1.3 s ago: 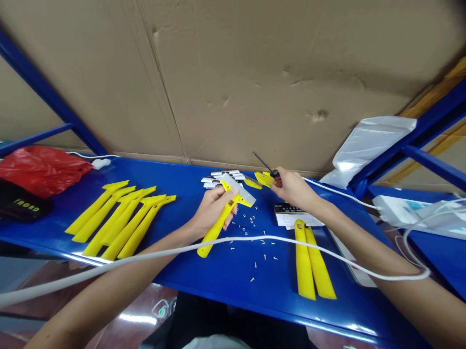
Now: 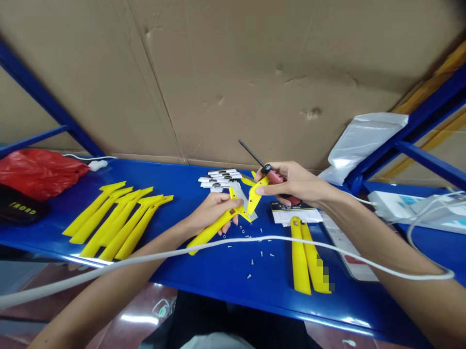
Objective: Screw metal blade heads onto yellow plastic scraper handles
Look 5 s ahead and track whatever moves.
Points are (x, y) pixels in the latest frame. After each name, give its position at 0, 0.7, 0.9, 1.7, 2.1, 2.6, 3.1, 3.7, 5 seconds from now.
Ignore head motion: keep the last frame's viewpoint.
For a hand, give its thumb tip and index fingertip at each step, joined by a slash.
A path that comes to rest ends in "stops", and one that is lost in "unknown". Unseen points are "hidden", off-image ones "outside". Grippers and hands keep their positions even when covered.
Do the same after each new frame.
yellow plastic clamp plate: (255, 197) (248, 210) (248, 210) (234, 188) (238, 203) (249, 177) (245, 177) (233, 187) (237, 197)
red and black screwdriver: (270, 173) (254, 189) (255, 188) (257, 183) (250, 198) (266, 174) (268, 178) (257, 187) (260, 183)
left hand: (246, 200)/(239, 213) (248, 205)/(243, 217) (248, 208)/(244, 217) (225, 179)/(230, 182) (228, 187)/(234, 189) (242, 197)/(245, 196) (241, 195)/(243, 193) (237, 194)/(241, 189) (241, 196)/(242, 207)
right hand: (255, 195)/(257, 181) (247, 205)/(250, 200) (245, 203)/(246, 194) (239, 189)/(261, 195) (240, 209)/(240, 198) (244, 181)/(262, 181) (245, 181)/(259, 181) (237, 194)/(244, 195) (242, 199)/(246, 188)

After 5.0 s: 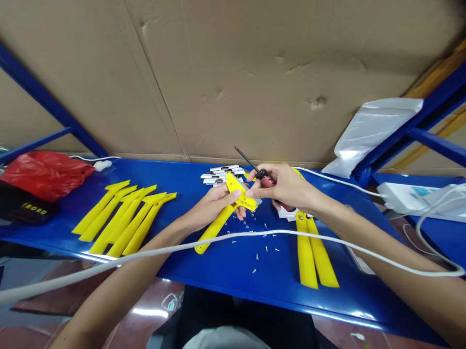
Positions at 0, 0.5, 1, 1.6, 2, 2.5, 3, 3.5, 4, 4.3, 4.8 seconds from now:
yellow scraper handle with metal blade: (218, 222) (218, 221) (220, 225) (224, 225) (216, 211) (217, 211) (216, 205) (215, 204) (204, 196) (205, 199) (212, 203)
yellow plastic clamp plate: (240, 192) (241, 190) (242, 196) (243, 191) (234, 178) (234, 177) (226, 172) (225, 171) (207, 160) (210, 163) (220, 170)
red and black screwdriver: (264, 177) (264, 176) (258, 183) (261, 180) (267, 171) (270, 169) (269, 170) (270, 177) (273, 226) (275, 236) (276, 229)
left hand: (244, 191)/(246, 202) (246, 193)/(250, 195) (250, 203)/(252, 203) (250, 200)/(251, 203) (238, 183)/(238, 197) (237, 183)/(238, 197) (232, 178)/(233, 191) (229, 175)/(229, 187) (209, 159)/(211, 174) (212, 163)/(214, 174) (223, 171)/(224, 179)
right hand: (245, 194)/(249, 183) (246, 195)/(250, 184) (244, 197)/(247, 190) (243, 197)/(246, 186) (246, 178)/(252, 178) (246, 182)/(254, 172) (247, 177)/(252, 175) (247, 187)/(258, 188) (277, 248)/(283, 239) (279, 248)/(282, 251) (274, 244)/(276, 243)

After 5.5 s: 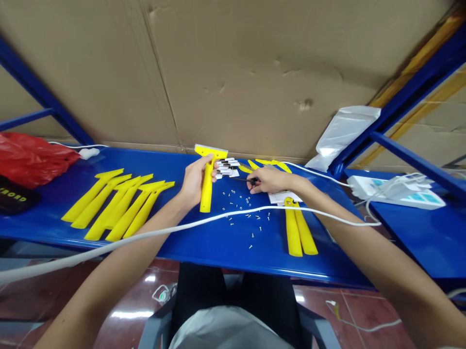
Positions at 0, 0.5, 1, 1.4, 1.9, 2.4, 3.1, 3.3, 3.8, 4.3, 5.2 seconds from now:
yellow scraper handle with metal blade: (208, 182) (214, 187) (217, 192) (220, 193) (222, 196) (222, 196) (222, 197) (222, 197) (220, 193) (211, 185) (200, 180)
yellow plastic clamp plate: (211, 153) (224, 157) (229, 162) (233, 165) (230, 166) (233, 167) (235, 168) (236, 168) (234, 165) (217, 152) (209, 150)
red and black screwdriver: (254, 181) (252, 182) (270, 146) (265, 152) (252, 165) (253, 164) (257, 161) (258, 161) (261, 159) (256, 162) (228, 207)
left hand: (216, 153)/(216, 160) (229, 160)/(227, 172) (234, 164)/(232, 178) (238, 167)/(234, 180) (239, 170)/(236, 183) (239, 171)/(237, 183) (239, 170)/(237, 183) (240, 170)/(237, 183) (238, 169)/(236, 182) (220, 154)/(221, 164) (215, 152)/(211, 161)
right hand: (251, 192)/(251, 190) (248, 187)/(254, 190) (254, 154)/(257, 155) (247, 159)/(249, 162) (239, 173)/(240, 174) (237, 180)/(244, 168) (238, 170)/(243, 168) (240, 170)/(243, 168) (242, 168)/(245, 166) (238, 162)/(236, 163) (229, 214)/(229, 219)

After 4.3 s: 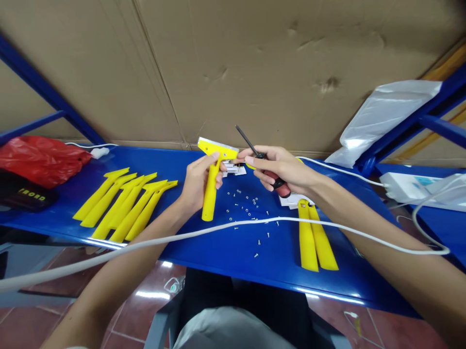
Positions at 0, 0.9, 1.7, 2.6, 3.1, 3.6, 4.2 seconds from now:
yellow scraper handle with metal blade: (211, 187) (201, 181) (204, 186) (216, 208) (216, 208) (217, 205) (234, 183)
yellow plastic clamp plate: (218, 150) (210, 148) (220, 155) (246, 186) (247, 183) (248, 181) (252, 171)
red and black screwdriver: (263, 161) (232, 210) (246, 176) (250, 172) (258, 163) (258, 165) (262, 156)
left hand: (221, 152)/(223, 163) (217, 150)/(213, 159) (225, 158)/(222, 167) (251, 184)/(244, 197) (251, 185)/(246, 199) (250, 183)/(243, 199) (239, 185)/(251, 162)
right hand: (241, 162)/(239, 163) (233, 218)/(232, 224) (238, 182)/(237, 185) (242, 175)/(241, 178) (240, 174)/(243, 166) (240, 168)/(246, 170) (248, 157)/(250, 163)

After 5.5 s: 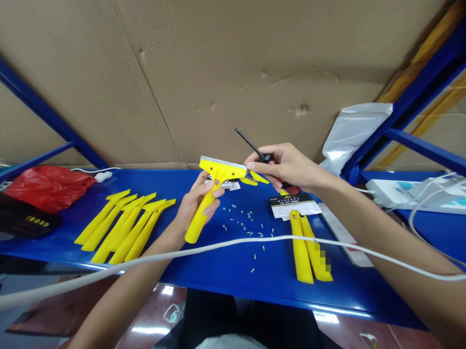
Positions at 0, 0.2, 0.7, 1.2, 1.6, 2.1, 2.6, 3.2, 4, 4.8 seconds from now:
yellow scraper handle with metal blade: (204, 207) (204, 208) (204, 209) (199, 192) (212, 208) (214, 209) (214, 211) (214, 213) stops
yellow plastic clamp plate: (222, 171) (223, 171) (224, 175) (208, 163) (233, 178) (236, 180) (238, 183) (241, 187) stops
red and black screwdriver: (267, 160) (268, 160) (269, 163) (279, 179) (295, 200) (295, 199) (316, 157) (294, 166) (289, 171) (287, 174)
left hand: (215, 183)/(211, 172) (215, 184)/(211, 173) (214, 188)/(214, 176) (206, 170)/(203, 157) (226, 189)/(225, 175) (228, 189)/(227, 177) (230, 190)/(232, 178) (231, 191)/(234, 182) (231, 192)/(235, 181) (233, 193)/(233, 185)
right hand: (245, 165)/(246, 170) (245, 167)/(247, 172) (247, 173)/(250, 177) (281, 189)/(271, 175) (299, 205)/(293, 198) (298, 202)/(295, 199) (323, 163)/(317, 149) (295, 171)/(294, 165) (291, 178)/(289, 172) (291, 178)/(288, 173)

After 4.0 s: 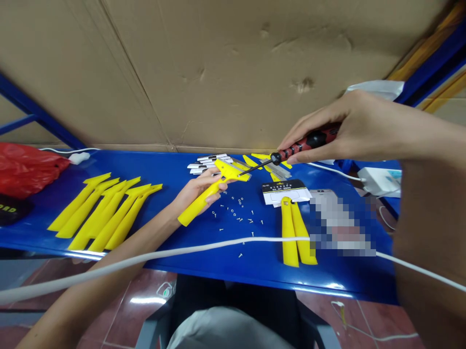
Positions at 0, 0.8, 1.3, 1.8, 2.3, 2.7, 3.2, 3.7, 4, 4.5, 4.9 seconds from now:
red and black screwdriver: (285, 154) (282, 158) (280, 159) (278, 163) (271, 143) (260, 153) (261, 148) (264, 146) (261, 145) stops
right hand: (287, 162)/(284, 156) (287, 162)/(283, 157) (284, 162)/(282, 158) (283, 164)/(280, 161) (261, 155)/(268, 128) (269, 169)/(245, 131) (264, 164)/(243, 120) (265, 156)/(253, 123) (264, 151)/(252, 127) (264, 147)/(248, 116) (261, 146)/(251, 117)

